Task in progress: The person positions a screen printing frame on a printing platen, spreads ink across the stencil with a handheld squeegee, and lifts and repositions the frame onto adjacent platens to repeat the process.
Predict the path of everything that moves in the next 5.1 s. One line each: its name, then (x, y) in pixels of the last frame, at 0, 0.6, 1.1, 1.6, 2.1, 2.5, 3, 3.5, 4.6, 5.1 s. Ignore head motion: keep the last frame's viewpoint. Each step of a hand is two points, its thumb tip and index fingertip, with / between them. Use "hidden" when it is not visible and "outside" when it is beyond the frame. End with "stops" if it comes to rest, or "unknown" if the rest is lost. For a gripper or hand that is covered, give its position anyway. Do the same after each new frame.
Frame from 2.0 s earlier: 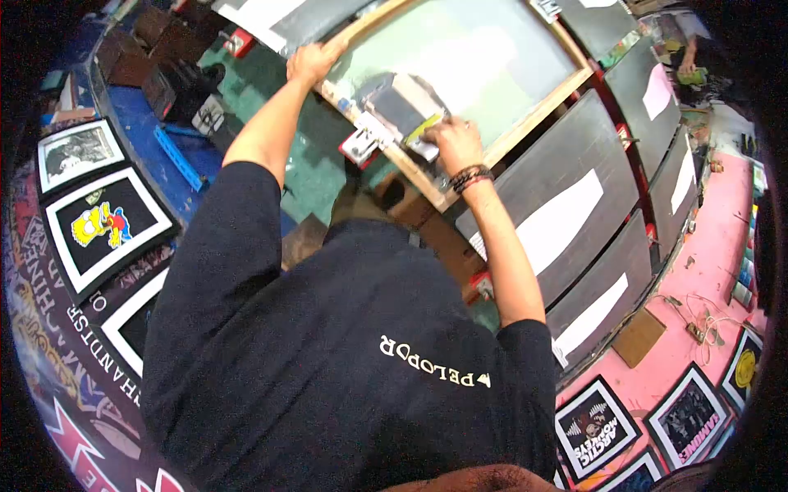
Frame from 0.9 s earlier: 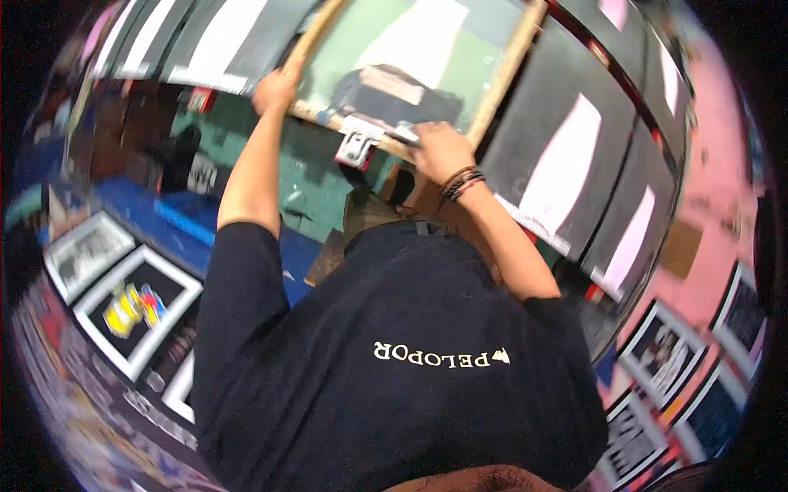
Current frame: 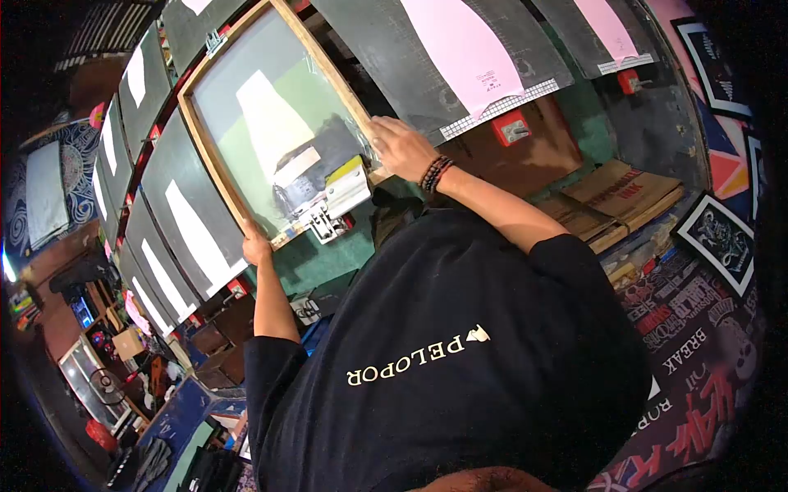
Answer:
wooden screen printing frame: (273, 123) (261, 136) (249, 148) (259, 143) (265, 151) (253, 143) (245, 165) (240, 161) (220, 155) (226, 171)
metal squeegee with yellow blade: (347, 187) (347, 187) (347, 187) (347, 186) (354, 183) (343, 189) (312, 208) (306, 211) (298, 224) (294, 221)
left hand: (248, 218)/(254, 237) (249, 228)/(250, 231) (251, 235)/(248, 232) (254, 237)/(250, 238) (244, 233)/(252, 242) (236, 235)/(244, 243) (222, 242)/(230, 248) (216, 241)/(223, 247) (211, 254)/(218, 259) (212, 251)/(215, 256)
right hand: (375, 143)/(371, 127) (374, 151)/(373, 141) (372, 159)/(366, 152) (374, 133)/(393, 133) (381, 103)/(397, 121) (371, 108)/(388, 129) (345, 128)/(358, 142) (337, 135)/(348, 146) (329, 146)/(341, 155) (322, 148)/(339, 154)

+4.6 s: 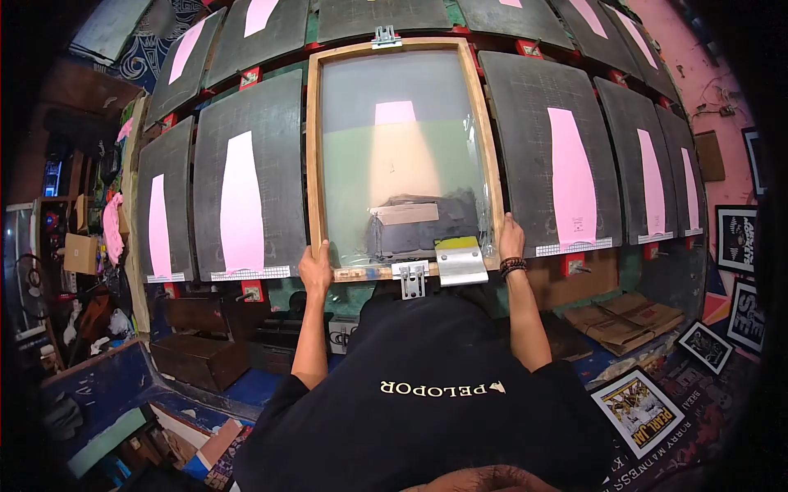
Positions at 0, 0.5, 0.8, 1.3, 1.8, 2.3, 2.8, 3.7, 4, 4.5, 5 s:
wooden screen printing frame: (404, 154) (403, 173) (402, 187) (403, 199) (411, 175) (414, 165) (413, 160) (415, 159) (414, 160) (417, 165) (402, 184)
left hand: (325, 240)/(320, 249) (328, 238)/(316, 245) (328, 241)/(321, 248) (330, 243)/(324, 252) (317, 246)/(318, 250) (309, 242)/(302, 257) (316, 240)/(299, 262) (319, 240)/(303, 262) (314, 240)/(301, 261) (316, 242)/(315, 256) (318, 243)/(321, 249)
right hand: (508, 212)/(501, 222) (503, 211)/(501, 221) (501, 213)/(503, 222) (500, 215)/(503, 221) (499, 222)/(498, 228) (502, 223)/(501, 220) (500, 224)/(501, 218) (500, 224)/(501, 218) (502, 223)/(502, 219) (503, 222)/(504, 216) (465, 259)/(481, 238)

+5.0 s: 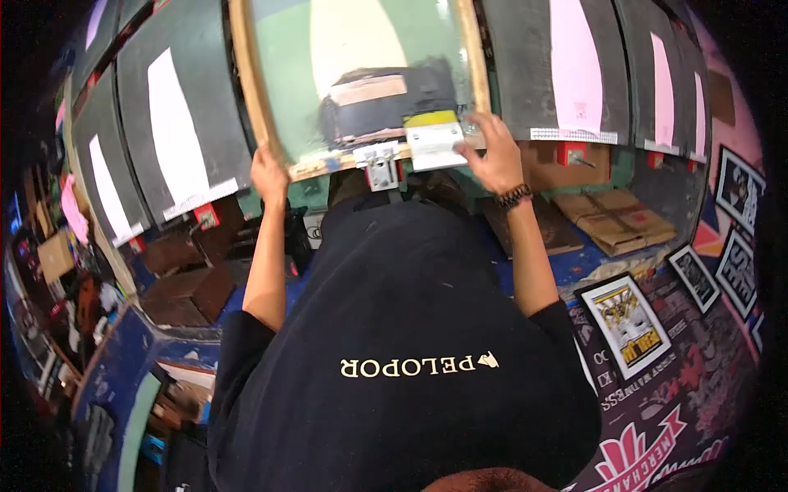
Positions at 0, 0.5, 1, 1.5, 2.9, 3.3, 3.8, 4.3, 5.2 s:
wooden screen printing frame: (359, 52) (344, 52) (332, 55) (353, 56) (361, 57) (356, 60) stops
metal squeegee with yellow blade: (436, 140) (428, 132) (385, 116) (346, 118) (414, 106) (390, 109) (351, 117) (379, 111) (420, 106)
right hand: (453, 141)/(472, 114) (442, 152)/(418, 130) (395, 120)/(376, 120) (352, 117)/(344, 122) (428, 105)/(414, 114) (404, 103)/(384, 117) (361, 109)/(346, 125) (391, 106)/(377, 119) (436, 106)/(417, 117)

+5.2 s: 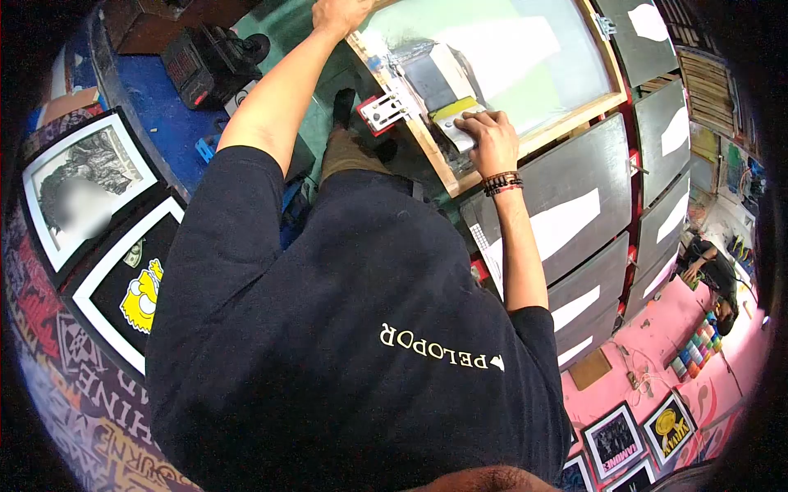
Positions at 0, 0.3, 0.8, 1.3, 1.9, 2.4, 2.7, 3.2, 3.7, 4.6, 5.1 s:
wooden screen printing frame: (488, 57) (488, 56) (485, 59) (482, 40) (483, 40) (486, 53) (487, 55) (488, 40) outside outside outside
metal squeegee with yellow blade: (459, 124) (457, 118) (474, 128) (444, 142) (443, 151) (444, 150) (447, 154) (426, 148) (347, 39) outside outside
right hand: (477, 136)/(459, 123) (484, 135)/(476, 119) (481, 130)/(494, 120) (436, 158)/(448, 133) (474, 169)/(486, 175) (499, 170)/(486, 181) (512, 179)/(486, 181) (491, 182)/(469, 176) (440, 78)/(423, 82) outside outside/(384, 1)

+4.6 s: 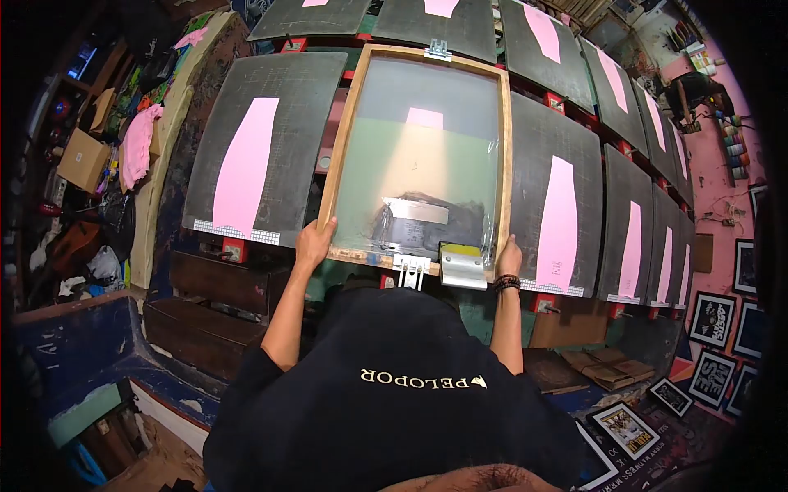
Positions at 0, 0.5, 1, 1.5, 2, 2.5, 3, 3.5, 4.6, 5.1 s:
wooden screen printing frame: (421, 162) (418, 160) (416, 170) (411, 195) (411, 209) (410, 216) (412, 215) (418, 186) stops
metal squeegee with yellow blade: (462, 266) (457, 268) (452, 268) (451, 272) (449, 272) (448, 271) (446, 271) (445, 271) (451, 270) (437, 261)
left hand: (334, 218)/(326, 227) (329, 218)/(321, 228) (330, 219)/(316, 222) (329, 225)/(318, 229) (330, 225)/(318, 229) (329, 224)/(317, 230) (330, 227)/(320, 233) (326, 220)/(319, 228) (320, 212)/(313, 224) (313, 214)/(306, 227)
right hand: (513, 234)/(502, 243) (507, 238)/(497, 245) (500, 235)/(494, 246) (498, 237)/(494, 244) (498, 237)/(493, 244) (496, 237)/(490, 244) (492, 239)/(490, 244) (493, 238)/(488, 245) (456, 276)/(468, 248) (451, 267)/(449, 262)

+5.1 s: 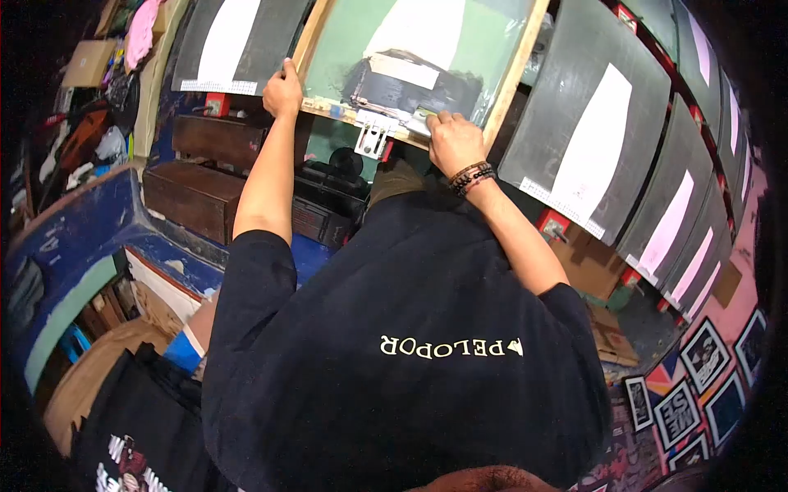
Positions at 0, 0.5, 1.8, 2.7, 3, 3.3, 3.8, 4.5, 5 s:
wooden screen printing frame: (419, 43) (418, 42) (410, 41) (409, 40) (410, 41) (411, 41) (412, 42) (410, 42) (388, 40)
metal squeegee with yellow blade: (422, 122) (369, 88) (421, 110) (387, 89) (394, 93) (404, 97) (418, 105) (438, 104) (407, 129)
left hand: (289, 59)/(286, 75) (283, 64)/(284, 76) (278, 68)/(277, 79) (277, 70)/(278, 80) unknown
right hand: (439, 133)/(437, 127) (387, 80)/(373, 84) (439, 106)/(419, 106) (405, 82)/(387, 87) unknown

